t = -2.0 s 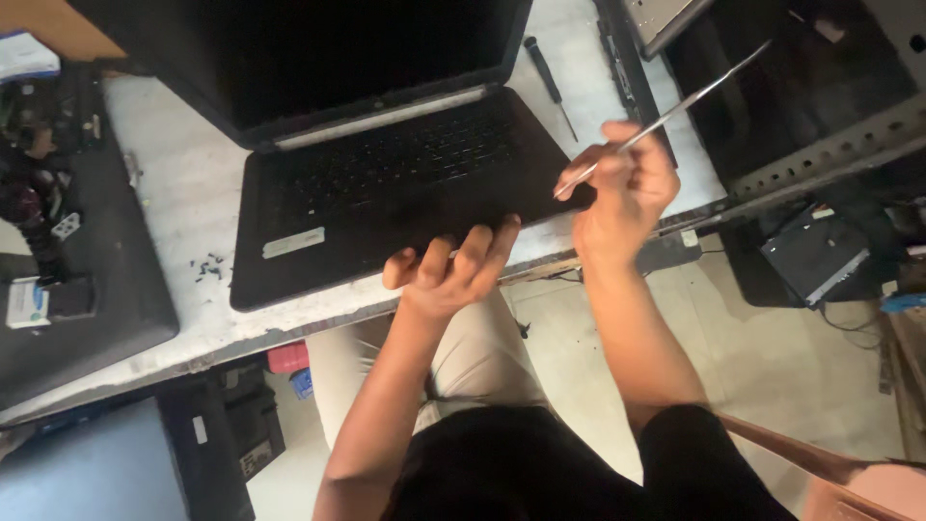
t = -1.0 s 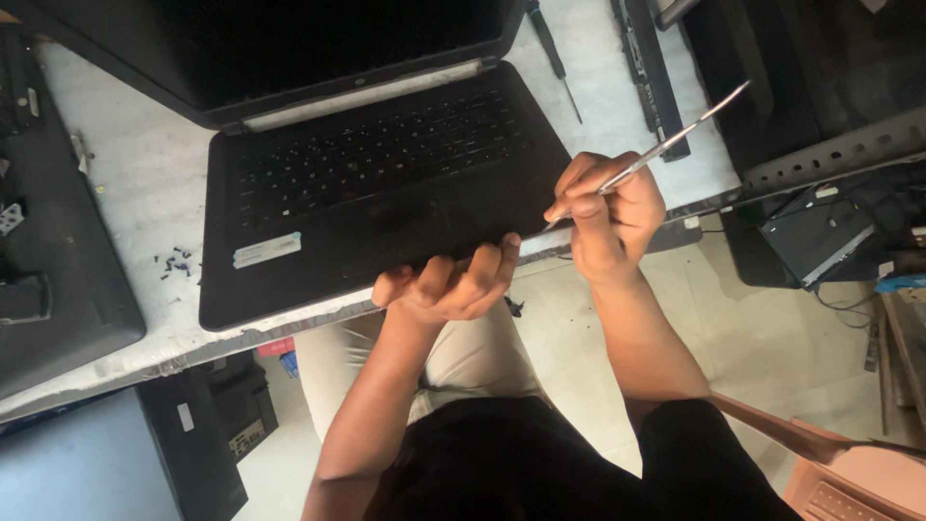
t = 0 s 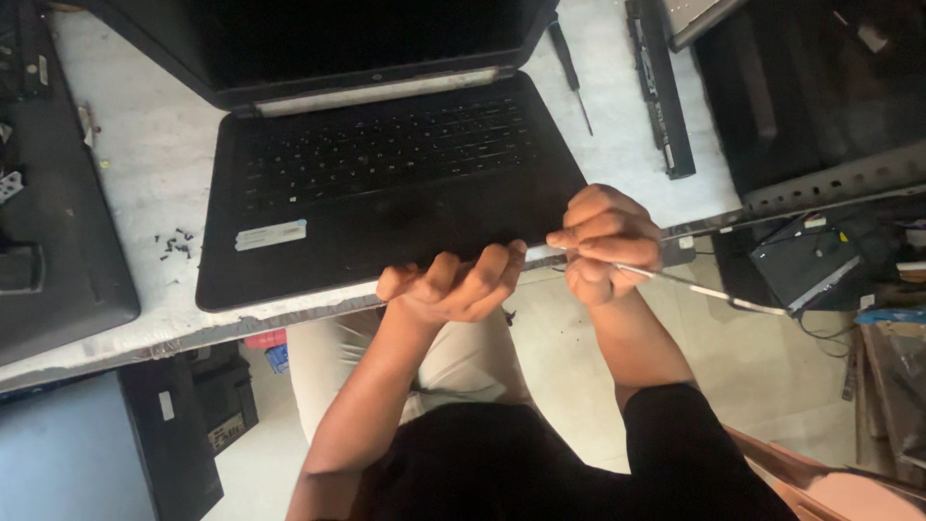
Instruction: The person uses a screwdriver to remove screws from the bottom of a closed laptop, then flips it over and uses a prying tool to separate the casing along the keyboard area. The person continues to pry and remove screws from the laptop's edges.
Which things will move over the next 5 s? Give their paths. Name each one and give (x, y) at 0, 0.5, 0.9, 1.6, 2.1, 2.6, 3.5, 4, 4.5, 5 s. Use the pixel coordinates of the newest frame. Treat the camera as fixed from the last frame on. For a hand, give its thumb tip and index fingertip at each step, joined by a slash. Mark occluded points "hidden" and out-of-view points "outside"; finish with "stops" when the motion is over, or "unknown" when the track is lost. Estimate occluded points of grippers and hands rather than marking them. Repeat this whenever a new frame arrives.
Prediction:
open black laptop: (382, 127) (378, 127) (375, 124) (384, 134) (380, 86) (319, 40) (360, 15) outside (312, 50) (346, 87)
thin metal prying tool: (673, 279) (664, 253) (647, 307) (839, 118) (581, 127) (548, 201) stops
left hand: (501, 251)/(512, 247) (503, 252)/(509, 247) (503, 250)/(513, 246) (515, 220)/(512, 217) (527, 169)/(534, 129) outside/(516, 3) (441, 0)/(404, 59) outside/(346, 55) (258, 55)/(251, 129) (287, 73)/(277, 147)
right hand: (587, 260)/(593, 242) (576, 245)/(583, 234) (572, 261)/(582, 252) (760, 126)/(706, 140) (583, 134)/(594, 128) outside outside/(578, 20) outside/(482, 40) (423, 15)/(494, 102) (459, 40)/(531, 114)

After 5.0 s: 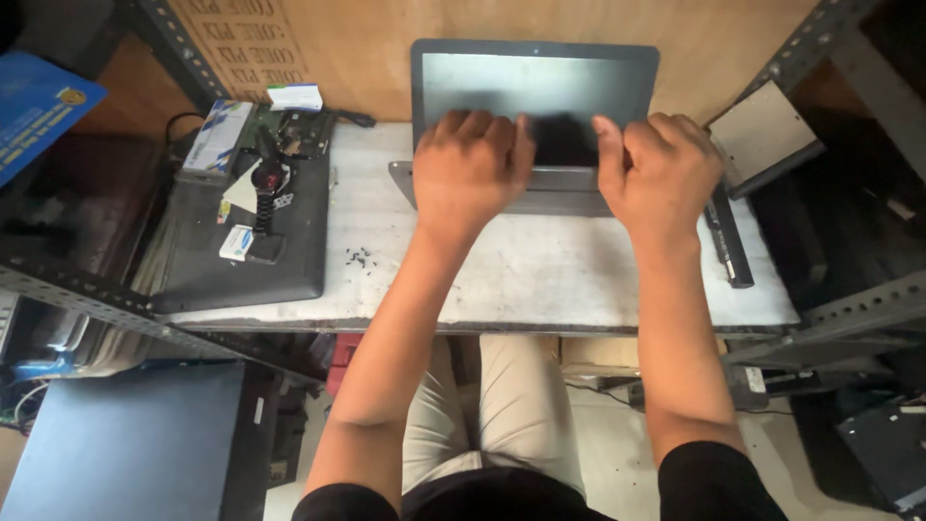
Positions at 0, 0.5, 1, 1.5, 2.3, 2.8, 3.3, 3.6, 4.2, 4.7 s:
open black laptop: (541, 133) (535, 127) (532, 129) (536, 130) (507, 126) (514, 130) (526, 129) (525, 128) (532, 128) (545, 138)
left hand: (524, 118)/(503, 153) (510, 94)/(495, 123) (506, 92)/(489, 120) (508, 89)/(491, 118) (477, 79)/(461, 103) (477, 91)/(463, 106) (479, 86)/(465, 108) (478, 82)/(465, 108) (489, 88)/(478, 107) (527, 92)/(505, 109)
right hand: (600, 122)/(633, 165) (564, 108)/(615, 140) (584, 97)/(609, 131) (572, 85)/(595, 127) (516, 71)/(544, 115) (558, 84)/(583, 125) (631, 92)/(653, 124) (592, 110)/(635, 128) (603, 90)/(627, 113) (636, 119)/(668, 119)

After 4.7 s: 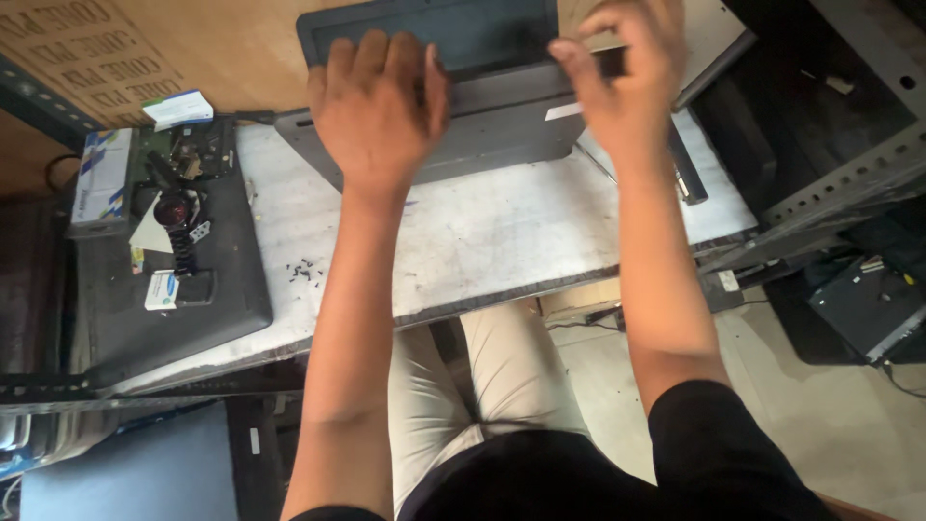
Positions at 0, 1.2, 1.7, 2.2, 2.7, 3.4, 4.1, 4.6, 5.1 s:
open black laptop: (463, 94) (460, 92) (466, 149) (476, 205) (475, 217) (472, 193) (456, 203) stops
thin metal prying tool: (598, 164) (598, 164) (598, 164) (612, 167) (629, 150) (638, 200) hidden hidden hidden
left hand: (428, 46)/(410, 70) (469, 144)/(431, 102) (453, 223)/(459, 224) (464, 307)/(475, 307) (503, 318)/(481, 294) (477, 298)/(436, 287) (394, 315)/(344, 298) (390, 308)/(347, 286) (396, 318)/(351, 294)
right hand: (557, 49)/(591, 41) (620, 122)/(628, 111) (687, 164)/(670, 171) (604, 183)/(620, 171) (626, 170)/(623, 168) (604, 237)/(608, 227) (514, 168)/(513, 155) unknown

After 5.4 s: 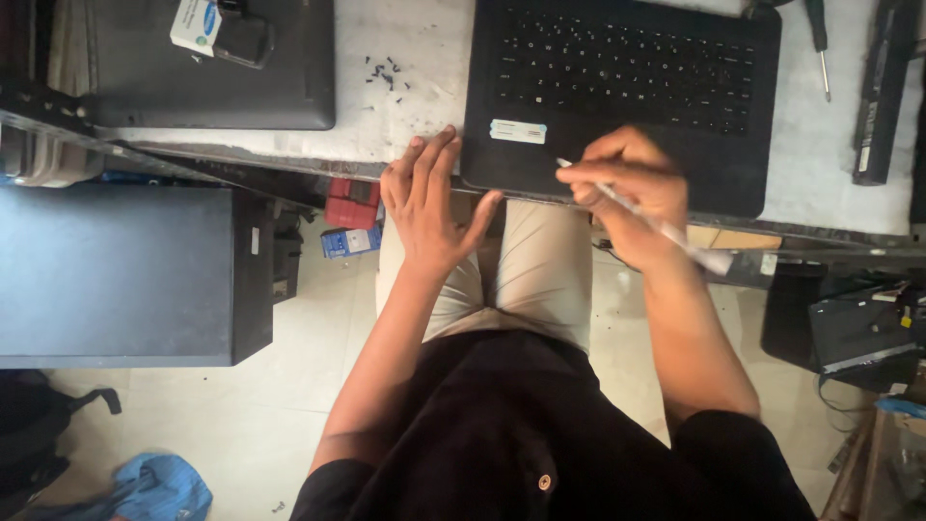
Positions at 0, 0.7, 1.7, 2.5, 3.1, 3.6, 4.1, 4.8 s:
thin metal prying tool: (642, 217) (635, 171) (633, 247) (671, 229) (662, 154) (668, 169) (628, 232) (671, 174)
right hand: (570, 190)/(567, 174) (561, 174)/(579, 169) (584, 193)/(596, 204) (624, 191)/(636, 200) (610, 175)/(617, 171) (600, 175)/(611, 173) (596, 191)/(605, 203) (611, 187)/(617, 183)

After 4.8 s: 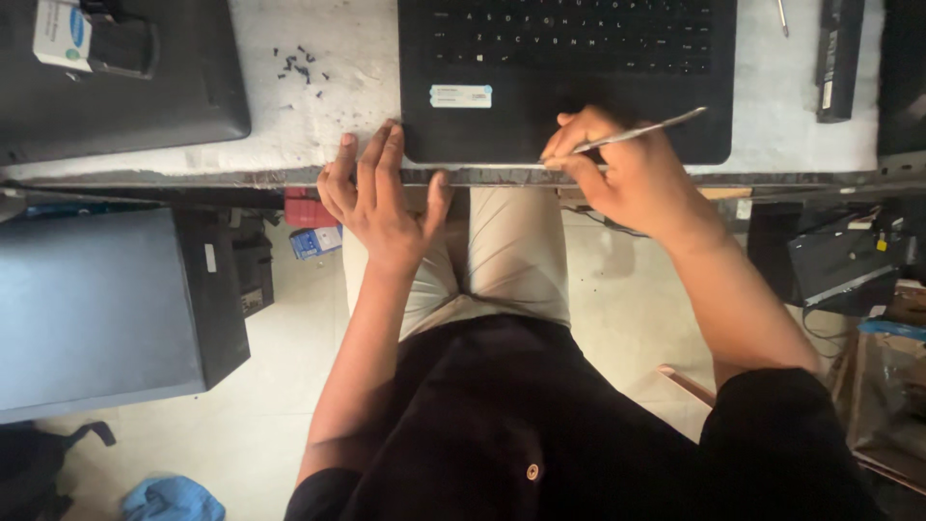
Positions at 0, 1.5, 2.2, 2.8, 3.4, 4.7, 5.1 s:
thin metal prying tool: (625, 136) (622, 240) (637, 232) (639, 230) (652, 249) (652, 234) (671, 210)
left hand: (440, 168)/(393, 132) (445, 167)/(396, 128) (444, 166)/(394, 126) (442, 166)/(392, 127) (569, 190)/(573, 147) (568, 174)/(569, 133) (565, 177)/(568, 134)
right hand: (563, 158)/(568, 153) (582, 168)/(603, 204) (582, 170)/(614, 210) (580, 172)/(613, 203) (588, 205)/(626, 228) (583, 189)/(635, 215) (590, 187)/(630, 195)

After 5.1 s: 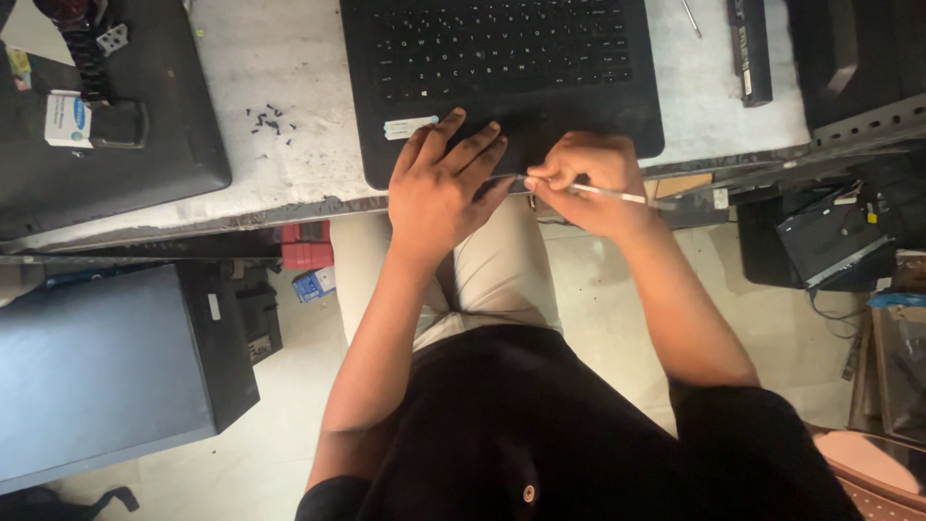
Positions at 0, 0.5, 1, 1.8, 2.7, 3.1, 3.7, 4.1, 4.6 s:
thin metal prying tool: (600, 191) (583, 129) (581, 168) (599, 210) (597, 126) (604, 174) (604, 188) (597, 191) (575, 231)
right hand: (528, 182)/(563, 183) (527, 170)/(554, 156) (525, 175)/(559, 172) (529, 177)/(572, 195) (537, 166)/(569, 151) (532, 176)/(572, 170) (530, 177)/(565, 180) (529, 175)/(565, 183) (533, 174)/(557, 196)

